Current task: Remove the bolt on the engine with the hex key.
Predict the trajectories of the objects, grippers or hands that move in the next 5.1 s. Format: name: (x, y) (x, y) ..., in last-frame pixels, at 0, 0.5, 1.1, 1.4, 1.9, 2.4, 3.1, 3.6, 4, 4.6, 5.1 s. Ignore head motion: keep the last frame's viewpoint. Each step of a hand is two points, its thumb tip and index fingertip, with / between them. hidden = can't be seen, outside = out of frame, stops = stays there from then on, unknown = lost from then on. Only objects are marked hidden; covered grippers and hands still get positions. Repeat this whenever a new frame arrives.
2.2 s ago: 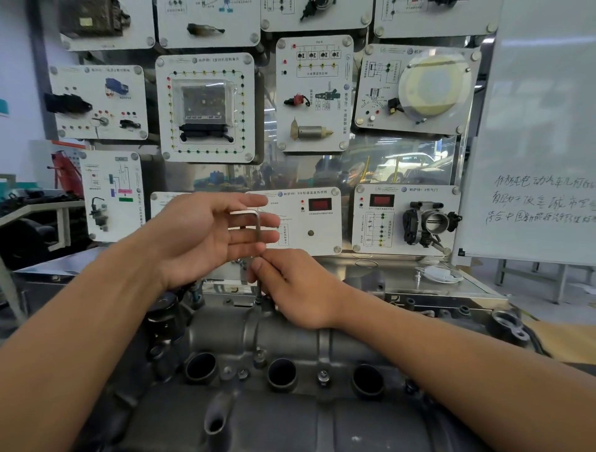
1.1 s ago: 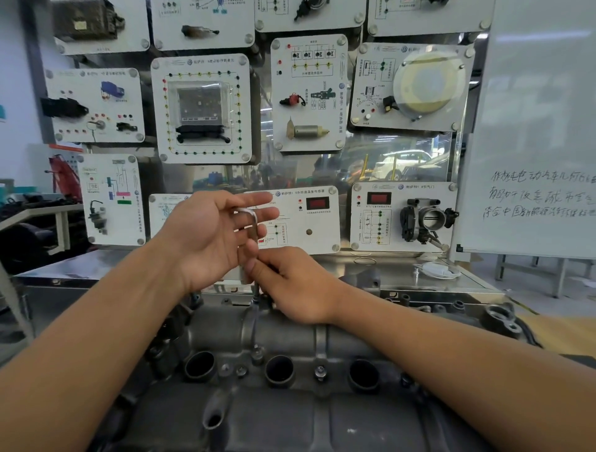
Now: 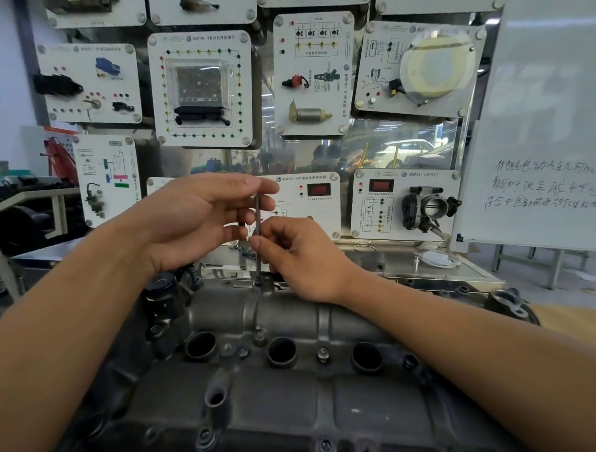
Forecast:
left hand: (256, 185)/(278, 194) (267, 172)/(257, 190) (242, 188)/(265, 179) (252, 193)/(266, 172) (258, 179)/(262, 185) (240, 187)/(263, 174) (268, 184)/(261, 173) (274, 170)/(242, 180) (238, 185)/(243, 178) (276, 175)/(271, 204) (244, 190)/(273, 190)
right hand: (253, 240)/(268, 256) (252, 239)/(263, 259) (257, 238)/(264, 258) (255, 238)/(259, 256) (248, 243)/(269, 264) (255, 236)/(267, 257) (249, 240)/(260, 263) (248, 242)/(254, 265) (252, 240)/(257, 264) (250, 235)/(260, 263) (253, 236)/(252, 262)

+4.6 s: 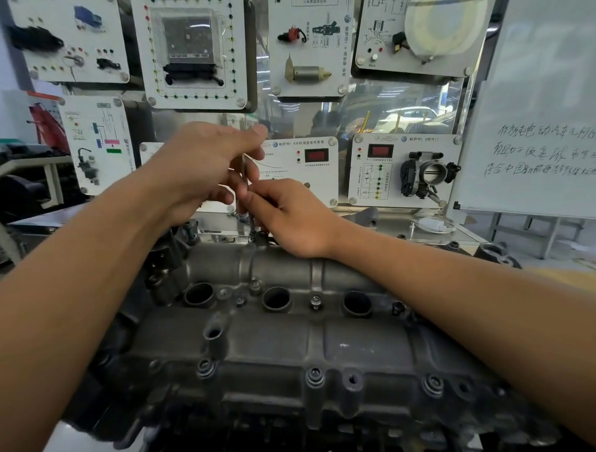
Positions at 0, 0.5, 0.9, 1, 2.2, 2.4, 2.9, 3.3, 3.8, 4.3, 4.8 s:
left hand: (269, 126)/(264, 158) (237, 142)/(266, 143) (245, 128)/(267, 140) (252, 128)/(263, 140) (253, 132)/(269, 129) (259, 130)/(268, 133) (266, 115)/(270, 149) (260, 118)/(253, 130) (236, 126)/(241, 127) (236, 137)/(264, 120) (239, 129)/(259, 124)
right hand: (244, 191)/(254, 216) (248, 192)/(247, 217) (249, 190)/(250, 216) (246, 193)/(245, 217) (252, 193)/(251, 217) (250, 192)/(250, 216) (238, 200)/(261, 227) (241, 201)/(260, 224) (242, 201)/(250, 225) stops

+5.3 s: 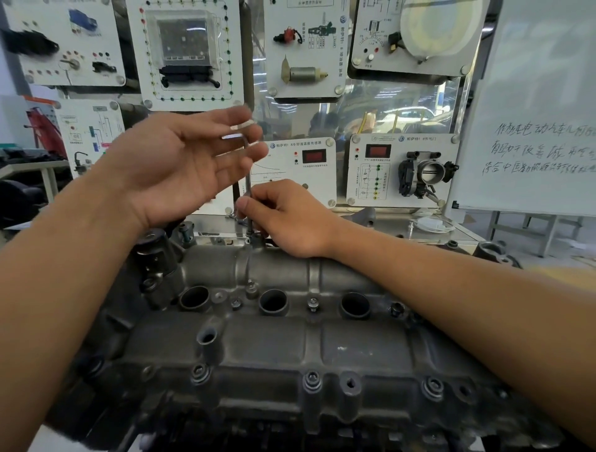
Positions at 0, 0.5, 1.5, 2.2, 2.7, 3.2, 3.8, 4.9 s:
silver L-shaped hex key: (248, 179) (240, 181) (244, 180) (243, 179) (238, 186) (236, 182) (248, 179) (242, 180)
left hand: (233, 131)/(253, 113) (260, 130)/(258, 136) (254, 128)/(261, 123) (218, 130)/(247, 119) (255, 126)/(251, 134) (231, 124)/(246, 134) (241, 134)/(271, 126) (231, 134)/(249, 116)
right hand: (239, 198)/(256, 221) (239, 200)/(251, 222) (242, 200)/(253, 223) (246, 198)/(245, 222) stops

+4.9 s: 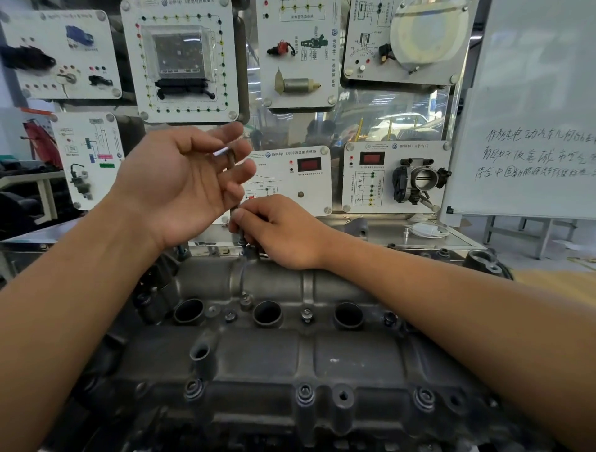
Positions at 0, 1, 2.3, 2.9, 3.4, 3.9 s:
left hand: (224, 149)/(240, 132) (206, 138)/(229, 138) (208, 137)/(227, 135) (237, 146)/(247, 137) (229, 133)/(242, 139) (236, 146)/(250, 141)
right hand: (240, 209)/(239, 235) (230, 210)/(233, 237) (229, 218)/(253, 238) (234, 215)/(255, 239) stops

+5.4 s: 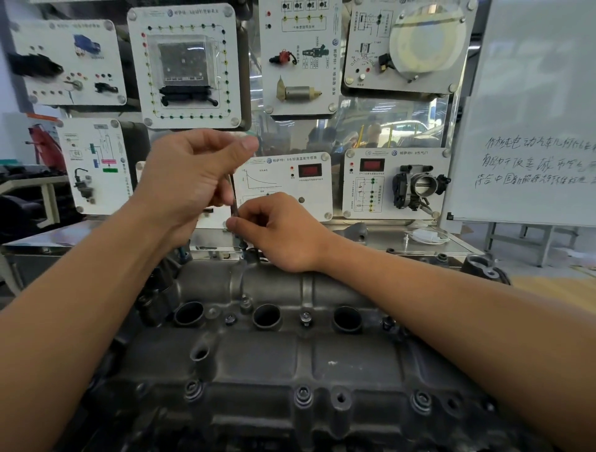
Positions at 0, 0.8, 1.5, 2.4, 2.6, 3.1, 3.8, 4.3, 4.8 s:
silver L-shaped hex key: (234, 200) (250, 184) (301, 174) (309, 198) (309, 199) (310, 198) (303, 201) (305, 199) (300, 205)
left hand: (255, 140)/(246, 148) (227, 148)/(242, 143) (304, 120)/(310, 123) (311, 155)/(309, 165) (316, 152)/(312, 166) (312, 148)/(306, 173) (305, 153)/(290, 188) (309, 152)/(309, 158) (309, 150)/(308, 164)
right hand: (232, 219)/(254, 240) (247, 188)/(252, 210) (296, 187)/(301, 209) (305, 205)/(307, 226) (305, 206)/(306, 228) (308, 211)/(310, 230) (294, 219)/(310, 233) (296, 217)/(315, 234) (294, 220)/(308, 236)

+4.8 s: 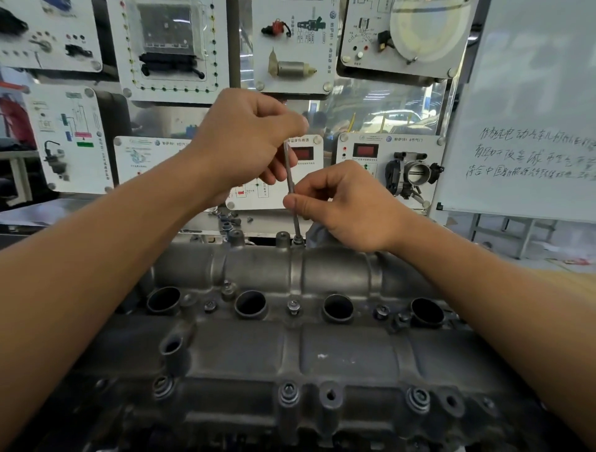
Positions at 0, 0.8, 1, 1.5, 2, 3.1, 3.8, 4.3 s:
silver L-shaped hex key: (291, 184) (299, 177) (292, 180) (303, 176) (294, 185) (288, 182) (306, 175) (291, 185)
left hand: (302, 121)/(301, 138) (334, 123)/(322, 149) (319, 115)/(311, 142) (288, 126)/(316, 119) (323, 123)/(322, 130) (303, 115)/(305, 121) (300, 125)/(335, 110) (299, 116)/(313, 123)
right hand: (284, 200)/(299, 217) (290, 198)/(319, 217) (287, 201)/(317, 221) (292, 200)/(317, 218) (286, 206)/(300, 221) (286, 206)/(294, 217) (290, 204)/(303, 216) (286, 206)/(295, 219)

